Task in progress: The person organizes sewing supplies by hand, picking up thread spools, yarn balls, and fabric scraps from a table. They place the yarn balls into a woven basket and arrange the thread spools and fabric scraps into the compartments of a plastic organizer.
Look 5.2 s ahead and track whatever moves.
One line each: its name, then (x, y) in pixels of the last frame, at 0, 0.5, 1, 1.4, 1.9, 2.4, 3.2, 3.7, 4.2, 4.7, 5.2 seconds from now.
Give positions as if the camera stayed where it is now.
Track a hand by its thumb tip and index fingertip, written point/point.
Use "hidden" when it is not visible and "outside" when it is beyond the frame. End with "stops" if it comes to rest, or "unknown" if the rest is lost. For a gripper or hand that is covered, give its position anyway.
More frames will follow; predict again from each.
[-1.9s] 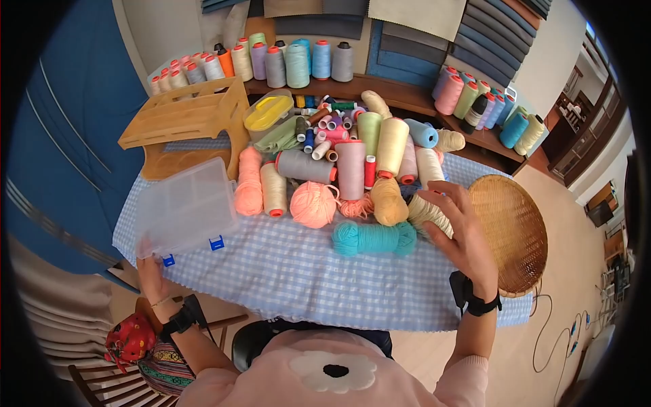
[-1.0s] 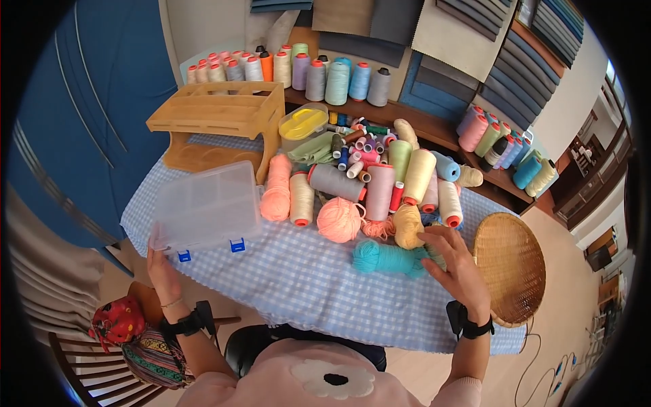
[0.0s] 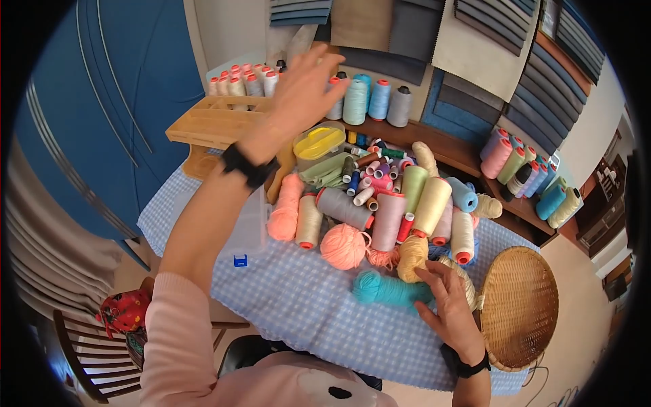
beige twine spool: (461, 280) (461, 280) (461, 280) (461, 280) (461, 280) (461, 280) (461, 280) (461, 280) (461, 280) (461, 280) (447, 283)
gray thread cone with red core: (335, 102) (335, 102) hidden hidden hidden (328, 104) (342, 113) (345, 122) stops
mint thread cone: (355, 102) (355, 102) (355, 110) (352, 111) (352, 115) (354, 120) hidden hidden (342, 149) stops
turquoise thread cone: (362, 82) (362, 82) (362, 82) (366, 85) (366, 89) (366, 93) (372, 120) (375, 126) stops
cream thread cone with black core: (342, 78) hidden hidden hidden hidden (343, 82) (356, 99) (359, 105) stops
light blue thread cone: (379, 100) (379, 100) (379, 100) (379, 100) (379, 103) (383, 126) (391, 145) stops
gray thread cone with black core: (399, 107) (399, 107) (399, 107) (399, 107) (393, 116) (407, 149) (425, 154) (433, 164) (440, 172) stops
left hand: (346, 84)/(339, 57) (377, 85)/(360, 69) (367, 92)/(363, 77) (368, 93)/(364, 77) (366, 98)/(364, 80) (362, 104)/(366, 85) (362, 134)/(374, 118) (374, 184)/(383, 158) (298, 266)/(310, 248) (289, 296)/(299, 277) (339, 294)/(362, 271)
right hand: (420, 305)/(421, 270) (437, 259)/(439, 227) (422, 174)/(417, 150) (383, 98)/(387, 73) (379, 105)/(383, 85) (391, 133)/(386, 115) (436, 179)/(430, 162) (436, 199)/(442, 170) (409, 308)/(409, 282) (451, 285)/(458, 260) (445, 305)/(467, 271)

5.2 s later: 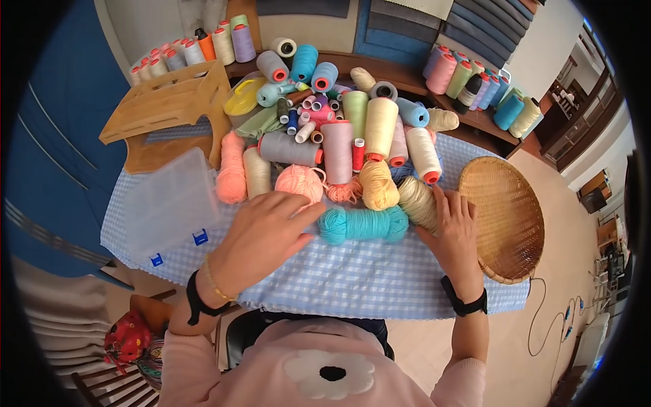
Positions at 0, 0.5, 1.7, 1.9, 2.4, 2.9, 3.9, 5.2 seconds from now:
beige twine spool: (419, 203) (440, 202) (491, 227) stops
blue yarn skein: (403, 173) (403, 173) (403, 173) (403, 173) (403, 173) (422, 184) (502, 190) (494, 196)
turquoise yarn skein: (363, 225) (363, 225) (363, 225) (363, 225) (363, 225) (363, 225) (363, 225) (346, 228)
white thread cone: (423, 155) (423, 155) (423, 155) (423, 155) (423, 155) (419, 153) (415, 156) (332, 196)
left hand: (305, 240)/(321, 207) (325, 237)/(344, 206) (316, 237)/(332, 208) (315, 238)/(331, 208) (311, 241)/(329, 210) (378, 218)/(421, 177) (408, 174)/(436, 154) (318, 215)/(343, 192)
right hand: (423, 227)/(437, 185) (444, 232)/(465, 186) (455, 239)/(463, 225) (455, 240)/(459, 227) (443, 177)/(437, 146) (420, 186)/(423, 153) (510, 201)/(518, 187) (377, 241)/(367, 212)

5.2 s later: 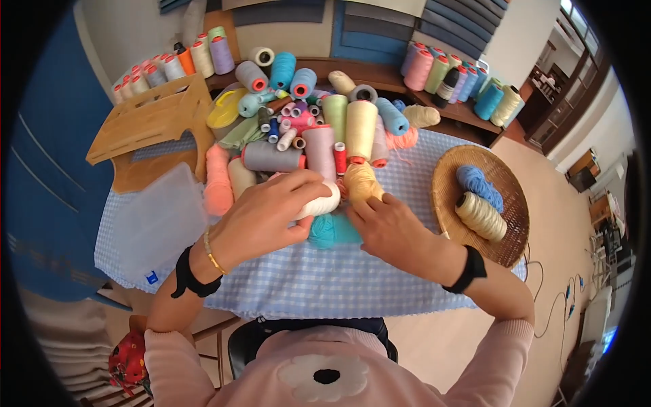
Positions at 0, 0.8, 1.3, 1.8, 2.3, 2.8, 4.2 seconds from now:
turquoise yarn skein: (336, 230) (498, 156) (494, 176) stops
white thread cone: (319, 200) (319, 217) (323, 223) stops
long cream yarn skein: (421, 116) (421, 116) (421, 116) (416, 117) (458, 119) (490, 204) (438, 203)
golden yellow yarn skein: (362, 183) (362, 183) (362, 183) (362, 183) (362, 183) (362, 183) (414, 184)
left hand: (307, 220)/(329, 195) (306, 236)/(327, 213) (312, 242)/(328, 224) (318, 241)/(329, 221) (322, 237)/(332, 218) (323, 235)/(331, 219) (315, 241)/(326, 221)
right hand: (367, 240)/(355, 213) (502, 177)/(511, 158) (470, 153)/(470, 131) (421, 118)/(414, 108) (498, 106)/(491, 92) (547, 192)/(544, 180) (436, 219)/(427, 193)

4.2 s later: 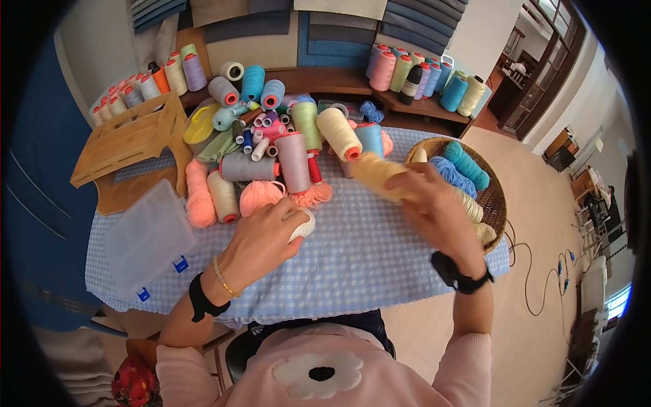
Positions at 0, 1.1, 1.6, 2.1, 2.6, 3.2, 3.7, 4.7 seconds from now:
white thread cone: (301, 224) (298, 224) (288, 234) (276, 235) (266, 237) stops
pale yellow thread cone: (339, 133) (340, 252) (348, 224) (345, 220) (301, 236) stops
golden yellow yarn skein: (381, 176) (482, 202) stops
coral yarn ball: (261, 197) (261, 197) (261, 197) (261, 197) (261, 197) (257, 205) (278, 161) (478, 176)
long coral yarn skein: (199, 193) (199, 193) (199, 193) (199, 193) (199, 193) (199, 193) (199, 186) (184, 164)
left hand: (296, 241)/(304, 221) (295, 244)/(304, 219) (285, 253)/(291, 228) (276, 256)/(288, 220) (263, 271)/(239, 202) (211, 250)/(198, 207) (209, 222)/(208, 188) (175, 180)/(176, 151)
right hand: (407, 207)/(396, 184) (350, 245)/(328, 231) (366, 236)/(354, 209) (357, 228)/(337, 204) (296, 245)/(283, 206) (276, 202)/(241, 203) (295, 179)/(266, 132) (481, 185)/(478, 150)

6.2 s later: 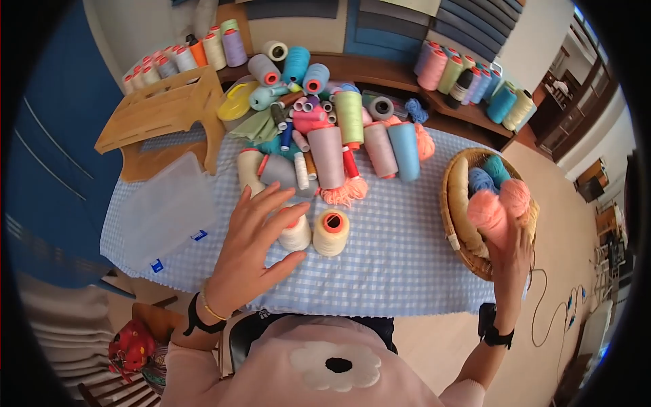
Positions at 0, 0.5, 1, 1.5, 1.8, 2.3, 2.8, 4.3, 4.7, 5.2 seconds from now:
long coral yarn skein: (489, 218) (476, 239) stops
fluffy coral yarn bundle: (423, 141) (423, 141) (417, 137) (477, 120) (483, 195) (474, 201) stops
pale pink yarn ball: (346, 90) (346, 90) (346, 90) (346, 90) (346, 90) (346, 90) (346, 90) (491, 153) (486, 156) (478, 160)
left hand: (297, 256)/(306, 210) (277, 268)/(270, 217) (247, 264)/(232, 222) (252, 263)/(251, 228) (257, 259)/(257, 227) (253, 261)/(249, 231) (241, 271)/(236, 244) (255, 268)/(255, 244) (258, 271)/(256, 247) (249, 274)/(246, 250)
right hand: (497, 238)/(510, 213) (459, 188)/(455, 161) (421, 162)/(413, 133) (495, 146)/(498, 114) (502, 217)/(511, 187) (436, 172)/(429, 143) (357, 126)/(352, 99) (492, 168)/(496, 141) (434, 162)/(427, 133) (364, 204)/(352, 183)

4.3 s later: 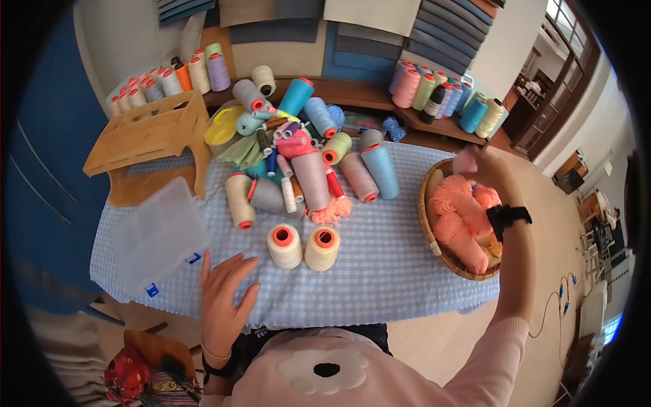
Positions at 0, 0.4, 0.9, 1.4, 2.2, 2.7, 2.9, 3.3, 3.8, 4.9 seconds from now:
small coral yarn bundle: (330, 211) (330, 211) (329, 214) (405, 200) (492, 247) (490, 242) stops
pale pink yarn ball: (465, 162) (460, 165) (454, 170) stops
hot pink yarn skein: (295, 142) (295, 142) (295, 142) (295, 142) (295, 142) (295, 142) (295, 142) (295, 142) (300, 158) (509, 155)
right hand: (466, 176)/(469, 150) (412, 176)/(404, 151) (349, 220)/(336, 201) (418, 217)/(420, 202) (498, 242)/(505, 239) (361, 203)/(362, 191) (329, 173)/(329, 167) (323, 172)/(326, 158) (311, 176)/(324, 157) (510, 175)/(527, 160)

